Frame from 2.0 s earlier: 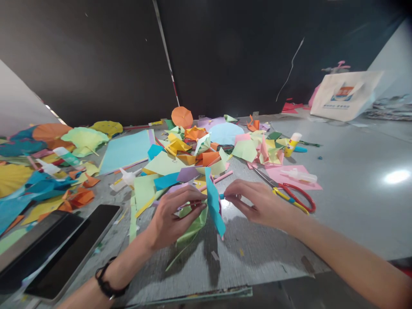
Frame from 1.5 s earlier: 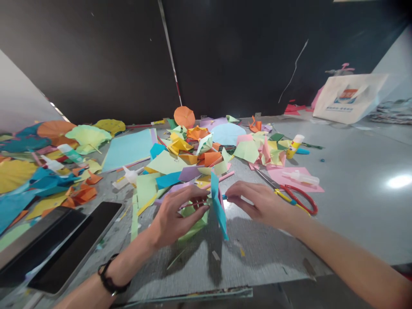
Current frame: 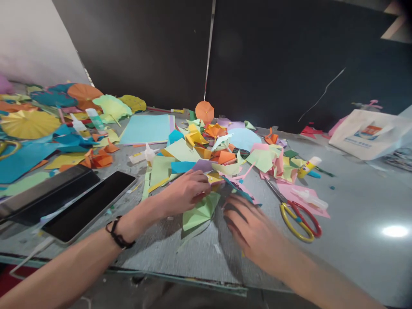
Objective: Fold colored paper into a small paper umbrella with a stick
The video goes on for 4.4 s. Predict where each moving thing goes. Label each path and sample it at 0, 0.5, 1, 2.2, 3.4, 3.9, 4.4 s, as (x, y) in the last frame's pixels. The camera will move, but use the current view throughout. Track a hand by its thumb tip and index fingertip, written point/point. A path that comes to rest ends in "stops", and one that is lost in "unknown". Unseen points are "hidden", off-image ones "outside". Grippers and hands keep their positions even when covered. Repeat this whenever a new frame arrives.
light green paper strip: (192, 234) (212, 227) (239, 282) (231, 265) (208, 251) (204, 254) (204, 251)
white glue bottle with yellow label: (310, 198) (310, 198) (310, 198) (310, 198) hidden hidden (305, 231)
left hand: (206, 191)/(213, 196) (215, 194)/(215, 200) (229, 261)/(233, 265) (239, 218)/(228, 221) (239, 215)/(227, 220) (235, 210)/(229, 215) (238, 217)/(229, 225)
right hand: (236, 223)/(223, 214) (241, 220)/(233, 220) (240, 272)/(236, 249) (283, 233)/(278, 238) unknown

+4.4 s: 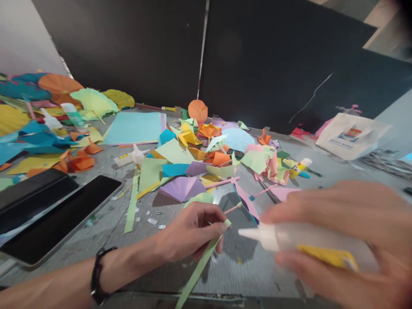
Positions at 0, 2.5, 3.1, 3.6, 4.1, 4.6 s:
light green paper strip: (200, 266) (193, 265) (198, 254) (194, 254) (198, 248) (197, 251)
white glue bottle with yellow label: (312, 246) (233, 198) (240, 186) (228, 184) (238, 181) (236, 178)
left hand: (236, 225)/(226, 232) (231, 226)/(219, 232) (230, 213)/(220, 224) (227, 206)/(215, 218) (224, 200)/(219, 213) (224, 202)/(218, 217)

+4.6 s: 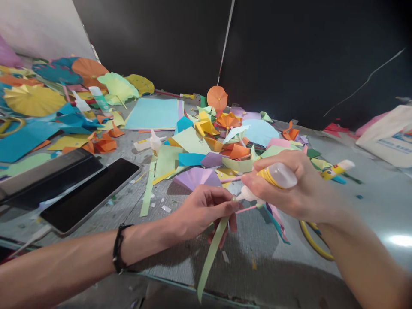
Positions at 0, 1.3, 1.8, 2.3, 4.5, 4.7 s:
light green paper strip: (212, 252) (209, 252) (211, 249) (211, 253) (230, 246) (231, 244)
white glue bottle with yellow label: (270, 179) (259, 182) (272, 184) (300, 200) (330, 206) (330, 206)
left hand: (246, 203)/(236, 217) (244, 202)/(238, 214) (243, 202)/(241, 210) (247, 210)/(247, 211) (248, 213)/(250, 209) (246, 213)/(249, 210)
right hand: (241, 183)/(292, 191) (234, 184)/(276, 191) (241, 182)/(289, 198) (282, 191)/(312, 214) unknown

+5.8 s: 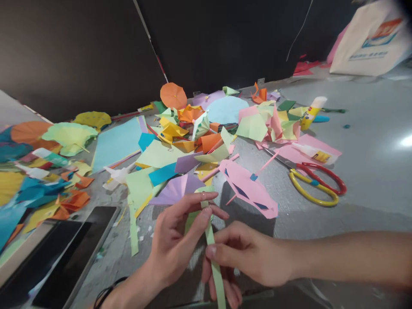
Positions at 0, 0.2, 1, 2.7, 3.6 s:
light green paper strip: (214, 262) (220, 254) (224, 225) (215, 231) (219, 229)
left hand: (212, 208)/(219, 198) (216, 210)/(223, 199) (195, 216)/(220, 197) (197, 221)/(203, 207) (189, 235)/(181, 257)
right hand: (204, 245)/(203, 280) (208, 228)/(207, 266) (217, 226)/(219, 263) (210, 234)/(199, 236) (212, 226)/(202, 249)

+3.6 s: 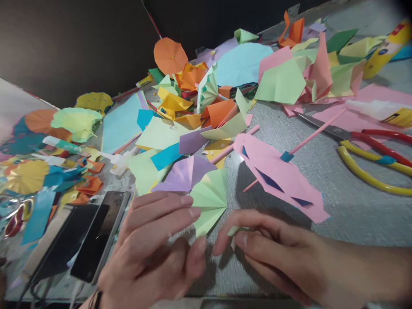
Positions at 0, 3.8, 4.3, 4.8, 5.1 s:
light green paper strip: (236, 231) (225, 271) (226, 272) outside (214, 292)
left hand: (197, 236)/(187, 266) (226, 261)/(235, 250) (227, 265)/(236, 252) (228, 261)/(213, 265) (228, 269)/(230, 264)

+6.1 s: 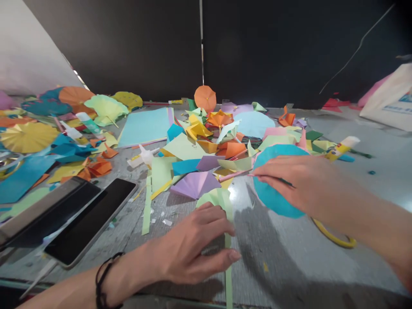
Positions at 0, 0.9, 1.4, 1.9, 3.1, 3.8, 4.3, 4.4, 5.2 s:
blue and pink paper umbrella: (282, 179) (282, 230) (283, 229) (284, 226) (315, 234) (291, 230) (290, 230) (289, 229) (282, 222)
light green paper strip: (229, 268) (219, 251) (219, 250) (239, 243) (222, 246) (221, 247) (218, 245) (219, 245) (222, 240)
left hand: (240, 256)/(238, 243) (244, 276)/(223, 268) (242, 271)/(219, 262) (237, 273)/(240, 249) (217, 289)/(254, 238) (217, 271)/(247, 211) (212, 267)/(245, 208) (214, 267)/(247, 209) (213, 250)/(245, 205)
right hand: (267, 176)/(251, 181) (253, 224)/(229, 212) (256, 231)/(251, 216) (251, 220)/(255, 216) (267, 210)/(271, 207) (250, 210)/(249, 206) (252, 207)/(250, 205) (252, 207)/(249, 205) (252, 194)/(249, 197)

